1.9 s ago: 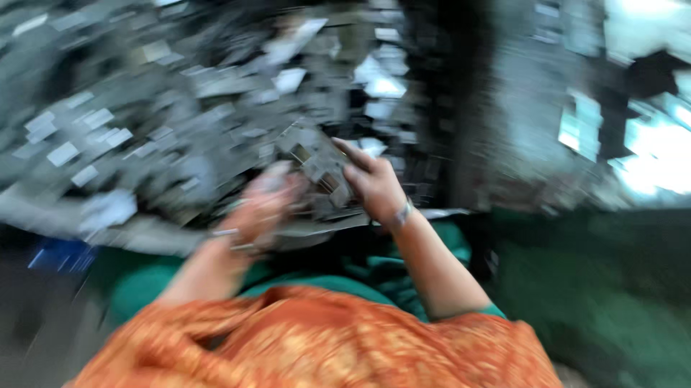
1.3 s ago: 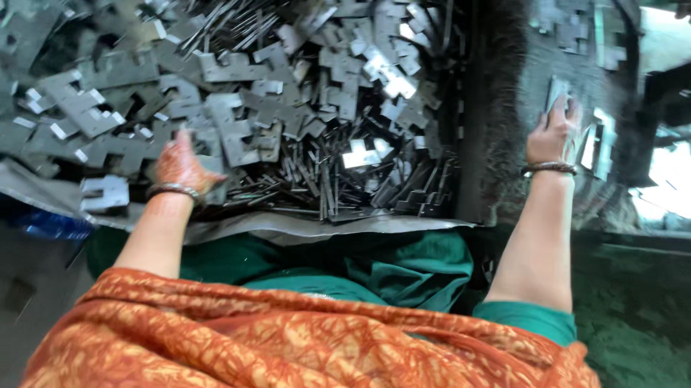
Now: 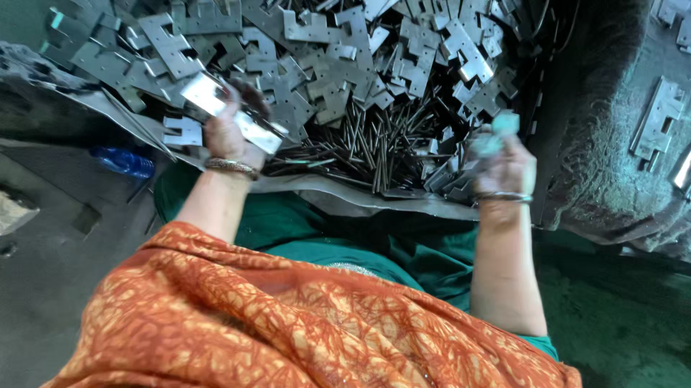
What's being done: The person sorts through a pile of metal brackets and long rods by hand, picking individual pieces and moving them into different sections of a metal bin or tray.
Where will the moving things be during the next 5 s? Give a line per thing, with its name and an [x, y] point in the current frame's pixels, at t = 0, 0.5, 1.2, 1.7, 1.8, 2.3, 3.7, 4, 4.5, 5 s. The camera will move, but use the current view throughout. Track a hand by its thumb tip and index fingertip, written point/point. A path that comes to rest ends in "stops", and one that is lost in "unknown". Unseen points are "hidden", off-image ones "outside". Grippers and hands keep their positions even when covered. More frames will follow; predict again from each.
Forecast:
notched steel hinge plate: [232, 113] [407, 132] outside outside stops
notched steel hinge plate: [491, 138] [410, 112] outside stops
notched steel hinge plate: hidden hidden [370, 89] [356, 104] [305, 78] [315, 121] [312, 126] [310, 127] [333, 131] [251, 82]
notched steel hinge plate: hidden hidden hidden hidden hidden hidden hidden [424, 148] [431, 147] [476, 108]
bunch of steel hinge plates: hidden hidden hidden hidden hidden [467, 154] [461, 119] stops
left hand: [248, 93]/[249, 85] [393, 133]/[404, 124] [348, 130]/[347, 71] [326, 85]/[329, 77] [246, 63]/[278, 62] [299, 138]/[307, 114] [305, 149]/[307, 123] [305, 148]/[306, 126] [319, 139]/[324, 133] [257, 71]/[267, 68]
right hand: [504, 127]/[501, 123] [433, 156]/[439, 122] [681, 135]/[690, 112] [466, 165]/[464, 139] [468, 164]/[466, 143] [500, 178]/[480, 152] [488, 102]/[494, 86] [489, 135]/[498, 119] [440, 168]/[443, 139] [483, 127]/[482, 111]

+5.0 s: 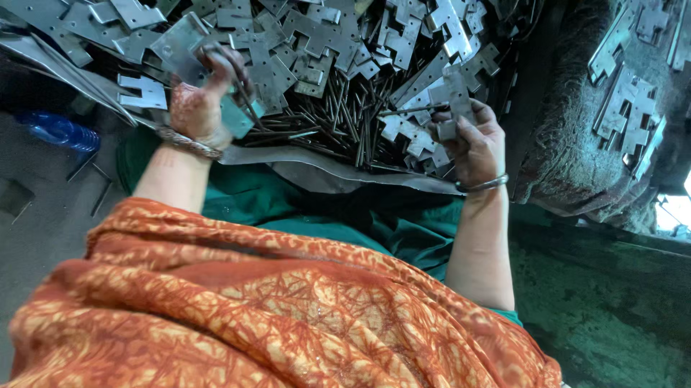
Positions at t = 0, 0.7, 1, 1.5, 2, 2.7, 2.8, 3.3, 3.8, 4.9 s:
notched steel hinge plate: [205, 73] [415, 117] [626, 95] [648, 95] [631, 94] [631, 94] [631, 94] hidden hidden hidden
notched steel hinge plate: [453, 102] [417, 112] [637, 99] [659, 97] [646, 99] [646, 99] [646, 99] hidden hidden hidden
notched steel hinge plate: hidden hidden [259, 89] [273, 99] [174, 23] [315, 109] [309, 68] [352, 122] [587, 85] [614, 112]
notched steel hinge plate: hidden hidden hidden hidden hidden [447, 125] [468, 105] [368, 125] [613, 88] [628, 117]
notched steel hinge plate: hidden hidden hidden hidden hidden hidden hidden hidden [269, 91] [177, 31]
left hand: [214, 52]/[225, 49] [351, 136]/[338, 82] [271, 113]/[247, 38] [281, 105]/[284, 86] [206, 65]/[187, 9] [306, 112]/[311, 101] [314, 87]/[310, 75] [342, 107]/[360, 99] [277, 127]/[263, 73] [185, 38]/[185, 3]
right hand: [459, 121]/[459, 104] [416, 146]/[421, 105] [586, 142]/[624, 115] [621, 137]/[657, 103] [520, 107]/[538, 81] [454, 132]/[457, 119] [467, 121]/[469, 107] [376, 155]/[383, 117] [588, 114]/[608, 90] [451, 104]/[444, 56]

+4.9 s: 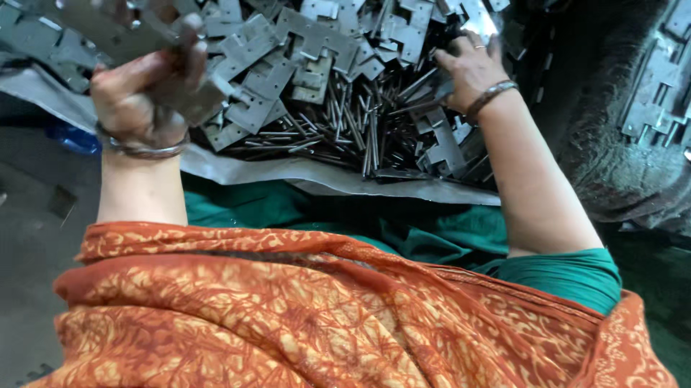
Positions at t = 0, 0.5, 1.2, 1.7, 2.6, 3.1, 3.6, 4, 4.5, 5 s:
notched steel hinge plate: [146, 52] [295, 141] [275, 124] [327, 138] [557, 75] outside outside hidden hidden hidden
notched steel hinge plate: hidden hidden [436, 107] [367, 98] [581, 70] outside outside hidden hidden hidden
left hand: [157, 58]/[153, 23] [279, 143]/[283, 138] [276, 142]/[272, 119] [316, 99]/[353, 96] [256, 132]/[236, 86] [238, 135]/[224, 118] [236, 130]/[219, 113] [250, 122]/[218, 97] [248, 115]/[223, 93] [267, 185]/[276, 167]
right hand: [448, 96]/[436, 46] [435, 109]/[423, 82] [448, 128]/[437, 110] [384, 132]/[380, 80] [566, 109]/[574, 73] outside [587, 125]/[600, 99] [450, 138]/[464, 103] [441, 131]/[453, 99] [442, 115]/[455, 90]

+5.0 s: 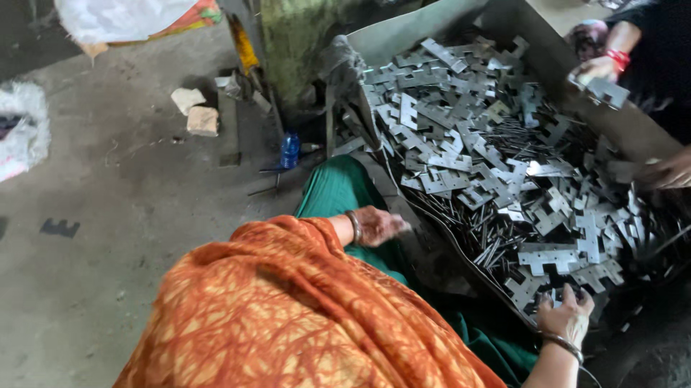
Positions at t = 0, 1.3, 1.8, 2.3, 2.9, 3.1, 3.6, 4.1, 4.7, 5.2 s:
long bent metal rod: hidden hidden hidden hidden [368, 158] [365, 164] [466, 231] [455, 135] [374, 116] [481, 199]
left hand: [389, 238]/[403, 232] [429, 247]/[444, 236] [421, 215]/[436, 202] [382, 135]/[367, 123] [368, 143]/[364, 141] [365, 147]/[361, 144] [456, 265]/[458, 249] [392, 154]/[403, 127] [379, 168]/[392, 137] [377, 154]/[389, 126]
right hand: [546, 293]/[567, 283] [522, 268]/[539, 265] [547, 295]/[559, 289] [556, 296]/[566, 296] [548, 300]/[556, 300] [551, 300]/[560, 295] [473, 239]/[479, 218] [455, 162]/[464, 138] [405, 159]/[401, 118] [497, 240]/[514, 201]

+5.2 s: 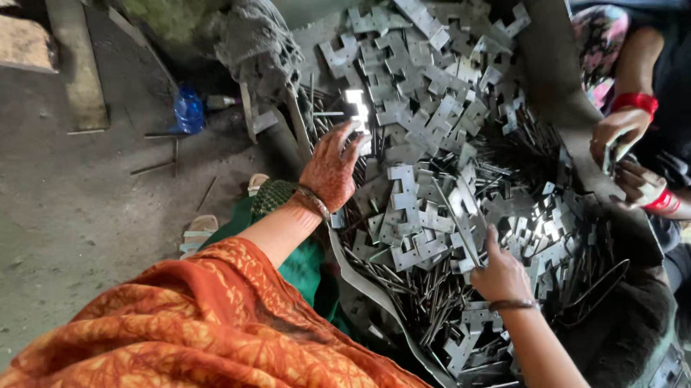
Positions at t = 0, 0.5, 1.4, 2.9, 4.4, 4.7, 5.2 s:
long bent metal rod: [459, 221] [455, 226] [449, 235] [355, 150] hidden hidden hidden
left hand: [346, 168]/[366, 134] [345, 164]/[364, 135] [355, 176]/[350, 166] [380, 228]/[388, 220] [405, 203]/[420, 189] [417, 196]/[428, 182] [422, 205]/[434, 181]
right hand: [474, 273]/[495, 227] [393, 195]/[391, 151] [476, 309]/[489, 257] [369, 199]/[397, 153] outside outside outside

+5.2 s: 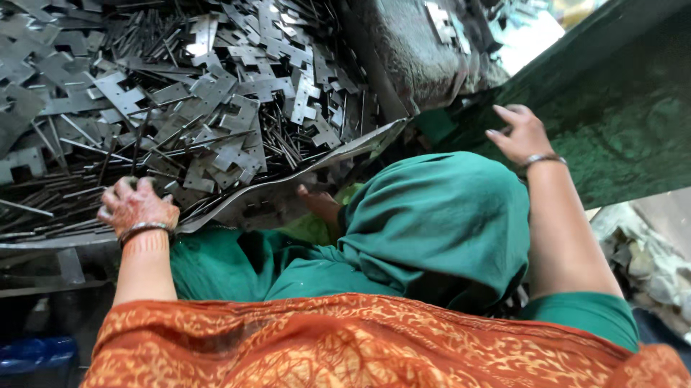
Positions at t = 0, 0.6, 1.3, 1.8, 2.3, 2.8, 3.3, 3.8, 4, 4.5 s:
notched steel hinge plate: hidden hidden hidden [155, 145] [115, 189] [198, 207] [218, 180] [420, 52] [442, 40] [431, 65]
notched steel hinge plate: hidden hidden hidden [312, 162] [311, 155] [329, 141] [257, 122] [428, 46] [449, 37] [442, 65]
left hand: [172, 203]/[148, 184] [147, 254]/[118, 238] [194, 169]/[169, 113] [171, 160]/[182, 140] [150, 218]/[128, 168] [197, 203]/[199, 188] [202, 161]/[216, 148] [235, 194]/[205, 159] [229, 202]/[201, 163] [232, 204]/[215, 169]
right hand: [490, 134]/[497, 108] [364, 94]/[356, 76] [347, 114]/[337, 100] [326, 161]/[300, 151] [312, 146]/[307, 136] [319, 109]/[317, 113] [270, 146]/[251, 112] [405, 64]/[400, 47] [436, 60]/[440, 29] [323, 105]/[311, 99]

